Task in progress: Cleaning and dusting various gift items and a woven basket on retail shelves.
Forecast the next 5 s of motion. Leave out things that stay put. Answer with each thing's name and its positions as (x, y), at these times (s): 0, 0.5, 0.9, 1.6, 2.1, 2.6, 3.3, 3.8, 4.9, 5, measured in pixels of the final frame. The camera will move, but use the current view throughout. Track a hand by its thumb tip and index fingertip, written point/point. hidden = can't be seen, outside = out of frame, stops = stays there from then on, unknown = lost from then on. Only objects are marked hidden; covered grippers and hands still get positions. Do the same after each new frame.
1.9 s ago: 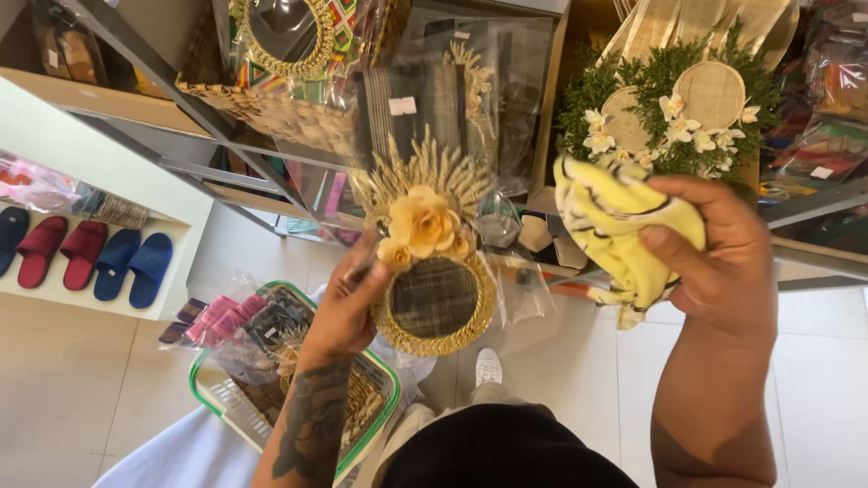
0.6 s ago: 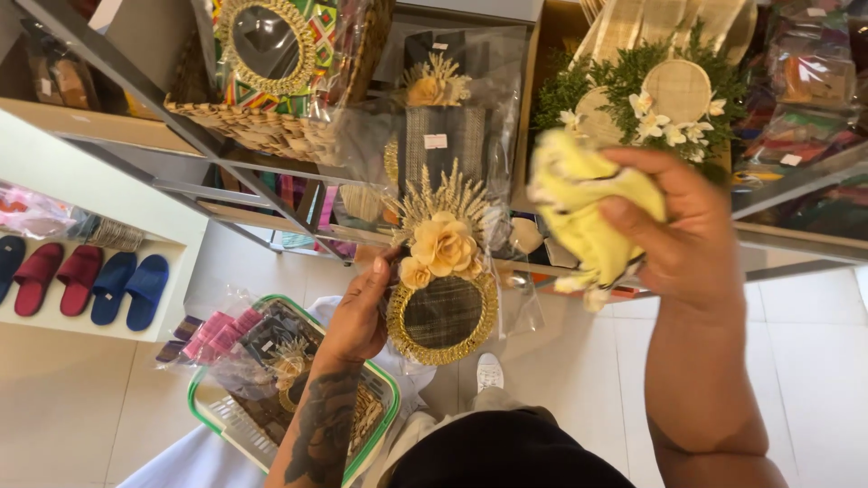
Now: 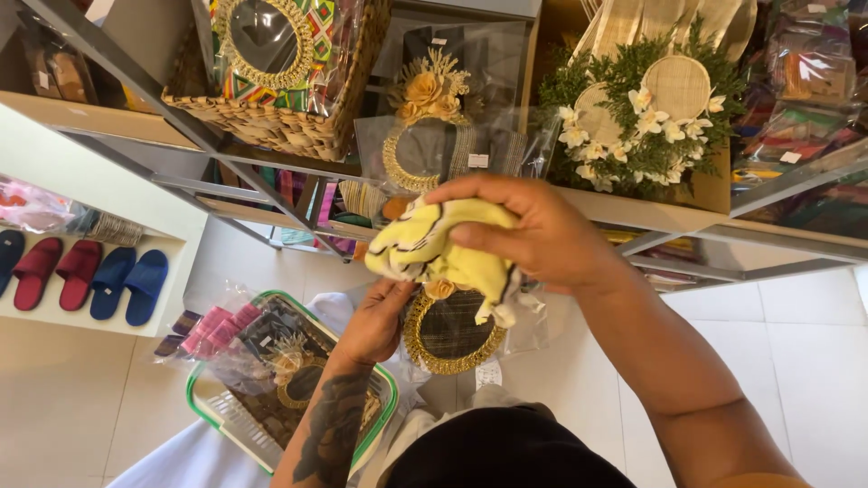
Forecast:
yellow cloth with dark stripes: (448, 251) (458, 223) (506, 327) (536, 302) (575, 280) (631, 273) (811, 253) (851, 251) (719, 177) (689, 168)
bagged black lei with gold medallion: (454, 258) (449, 258) (428, 233) (431, 246) (411, 237) (468, 230) (594, 243) (616, 232) (497, 229) (485, 220)
left hand: (406, 279)/(427, 264) (391, 265)/(422, 257) (361, 249)/(392, 235) (362, 255)/(392, 248) (344, 257)/(379, 244) (407, 245)/(425, 214) (482, 182)/(484, 126) (535, 135)/(537, 127) (348, 202)/(417, 189) (384, 222)/(421, 200)
right hand: (459, 230)/(436, 192) (465, 221)/(454, 177) (508, 331)/(480, 307) (543, 305)/(522, 275) (562, 301)/(558, 267) (620, 276)/(610, 267) (795, 265)/(773, 256) (837, 252)/(815, 239) (706, 134)/(664, 143) (687, 108)/(654, 120)

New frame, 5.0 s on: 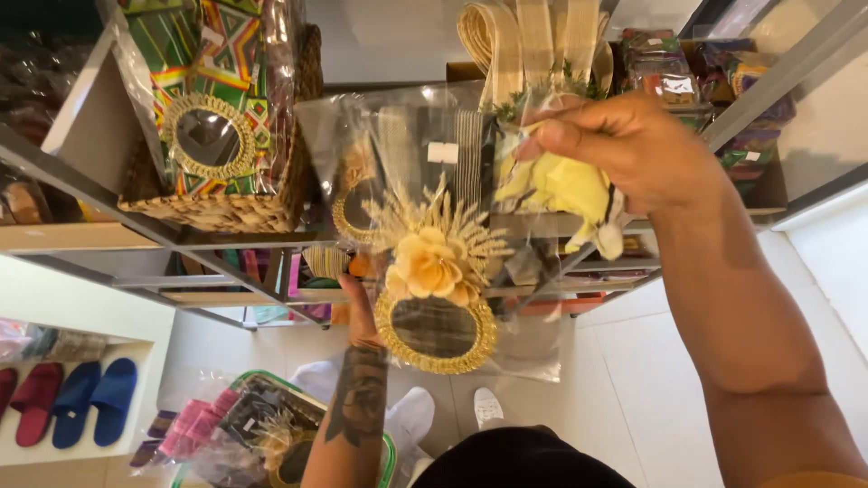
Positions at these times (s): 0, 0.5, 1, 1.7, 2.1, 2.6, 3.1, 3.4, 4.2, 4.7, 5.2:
yellow cloth with dark stripes: (563, 187) (592, 160) (562, 362) (499, 279) (506, 298) (400, 337) (321, 404) (282, 411) (266, 404) (252, 398) (148, 392)
bagged black lei with gold medallion: (431, 258) (460, 253) (460, 241) (392, 144) (374, 146) stops
bagged black lei with gold medallion: (275, 436) (275, 436) (275, 436) (275, 436) (275, 436) (275, 436) (275, 436) (275, 436) (260, 424) (251, 424) (225, 436)
left hand: (340, 276)/(377, 249) (439, 330)/(448, 273) (441, 317)/(444, 263) (367, 195)/(366, 156) (354, 199)/(338, 182) (317, 324)/(298, 310) (279, 422)/(265, 415) (253, 442)/(235, 438) (247, 470)/(208, 477) (255, 458)/(218, 454) (244, 469)/(242, 444)
right hand: (545, 140)/(527, 153) (587, 127)/(582, 111) (556, 364)/(523, 343) (499, 269)/(477, 252) (509, 282)/(488, 267) (396, 317)/(380, 303) (298, 401)/(300, 395) (275, 417)/(248, 395) (261, 416)/(253, 410) (215, 406)/(207, 399) (119, 417)/(72, 390)

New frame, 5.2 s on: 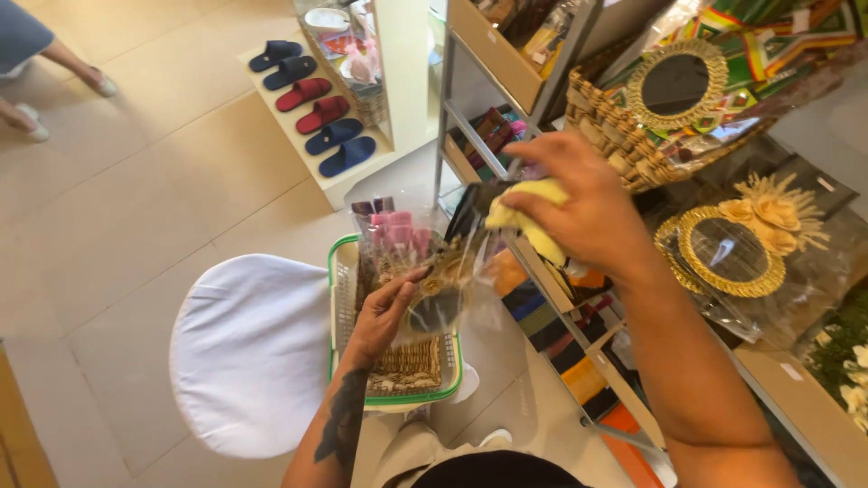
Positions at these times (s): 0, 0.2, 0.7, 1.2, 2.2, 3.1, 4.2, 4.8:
yellow cloth with dark stripes: (532, 220) (491, 248) (420, 311) (435, 369) (497, 219) (617, 354) (733, 450) (808, 417)
bagged black lei with gold medallion: (445, 268) (440, 279) (389, 273) (399, 263) (475, 291) (472, 237) (696, 232) (803, 228)
left hand: (413, 293)/(424, 277) (390, 300)/(402, 278) (327, 314)/(344, 285) (336, 305)/(354, 278) (422, 310)/(439, 291) (420, 253)/(439, 232) (668, 205)/(693, 198) (799, 189)/(817, 189)
right hand: (502, 211)/(505, 164) (482, 249)/(485, 201) (440, 315)/(431, 289) (445, 367)/(430, 343) (497, 220)/(497, 191) (593, 336)/(593, 316) (742, 413)/(728, 413) (864, 387)/(838, 378)

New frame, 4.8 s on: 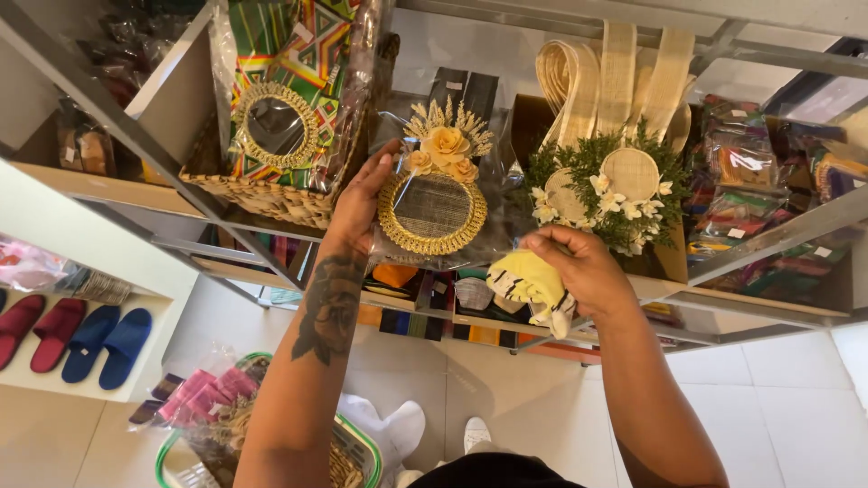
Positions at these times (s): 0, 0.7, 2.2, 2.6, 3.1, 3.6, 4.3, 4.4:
yellow cloth with dark stripes: (532, 287) (564, 316) (294, 436) (288, 441) (305, 432) (330, 361) (382, 370) (386, 375)
bagged black lei with gold medallion: (443, 152) (462, 160) stops
bagged pink lei with gold medallion: (231, 420) (231, 420) (231, 420) (229, 419) (219, 421) (223, 400) (291, 384) (295, 383)
left hand: (383, 158)/(401, 142) (402, 195)/(369, 155) (227, 455)/(206, 456) (204, 439)/(175, 443) (199, 447)/(199, 453) (150, 439)/(155, 439) (192, 409)/(198, 403) (191, 409)/(198, 402)
right hand: (533, 242)/(523, 245) (557, 277)/(543, 272) (284, 430)/(286, 427) (278, 434)/(277, 430) (296, 424)/(295, 422) (311, 365)/(313, 352) (352, 378)/(349, 366) (356, 373)/(353, 366)

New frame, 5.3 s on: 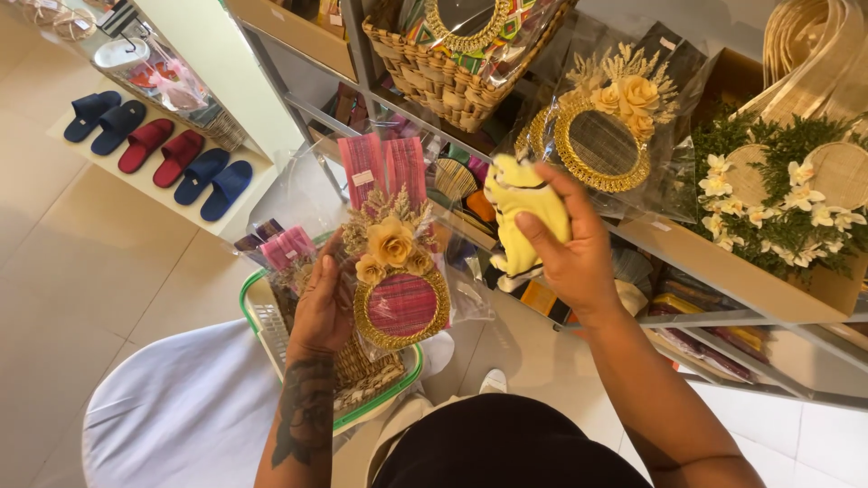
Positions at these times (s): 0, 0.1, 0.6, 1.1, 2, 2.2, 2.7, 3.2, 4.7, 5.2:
yellow cloth with dark stripes: (526, 217) (505, 215) (424, 281) (405, 314) (616, 319) (717, 348) (787, 360) (749, 327) (565, 326) (425, 331)
bagged pink lei with gold medallion: (391, 245) (396, 246) (413, 249) (425, 252) (438, 193) (520, 149) (719, 102) (693, 97) (706, 138) (706, 138)
left hand: (327, 259)/(343, 233) (333, 257)/(349, 231) (349, 264)/(369, 239) (369, 268)/(380, 241) (366, 190)/(388, 168) (449, 136)/(468, 118) (671, 64)/(701, 54) (644, 56)/(649, 43) (539, 286)/(538, 263) (345, 299)/(335, 288)
right hand: (520, 217)/(537, 169) (505, 218)/(530, 156) (427, 282)/(406, 248) (415, 316)/(395, 282) (603, 297)/(577, 285) (715, 311)/(680, 289) (837, 321)/(787, 288) (770, 280)/(725, 266) (561, 292)/(545, 286) (412, 304)/(412, 294)

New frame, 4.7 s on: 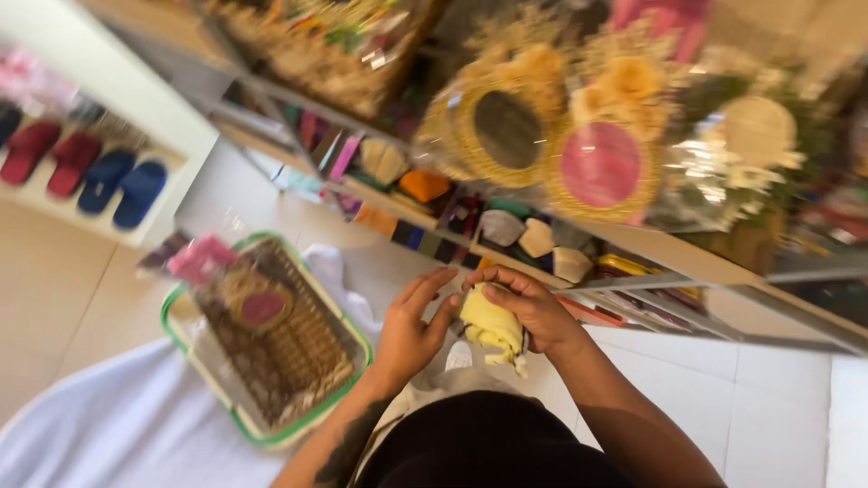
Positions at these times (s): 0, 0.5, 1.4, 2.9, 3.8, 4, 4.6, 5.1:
yellow cloth with dark stripes: (492, 325) (359, 343) (307, 332) (397, 343) (450, 369) (483, 353) (602, 247) (631, 288)
bagged pink lei with gold medallion: (237, 285) (237, 285) (216, 292) (293, 269) (336, 207) (440, 168) (706, 50) (681, 47)
left hand: (455, 293)/(450, 270) (275, 317)/(264, 306) (209, 298)/(196, 294) (214, 268)/(226, 243) (230, 189)/(246, 166) (338, 117)/(370, 96) (589, 75)/(600, 28) (586, 103)/(582, 25)
right hand: (485, 291)/(469, 285) (340, 318)/(343, 304) (289, 310)/(297, 300) (385, 342)/(369, 326) (435, 331)/(427, 318) (484, 304)/(465, 303) (655, 187)/(612, 178) (666, 229)/(613, 218)

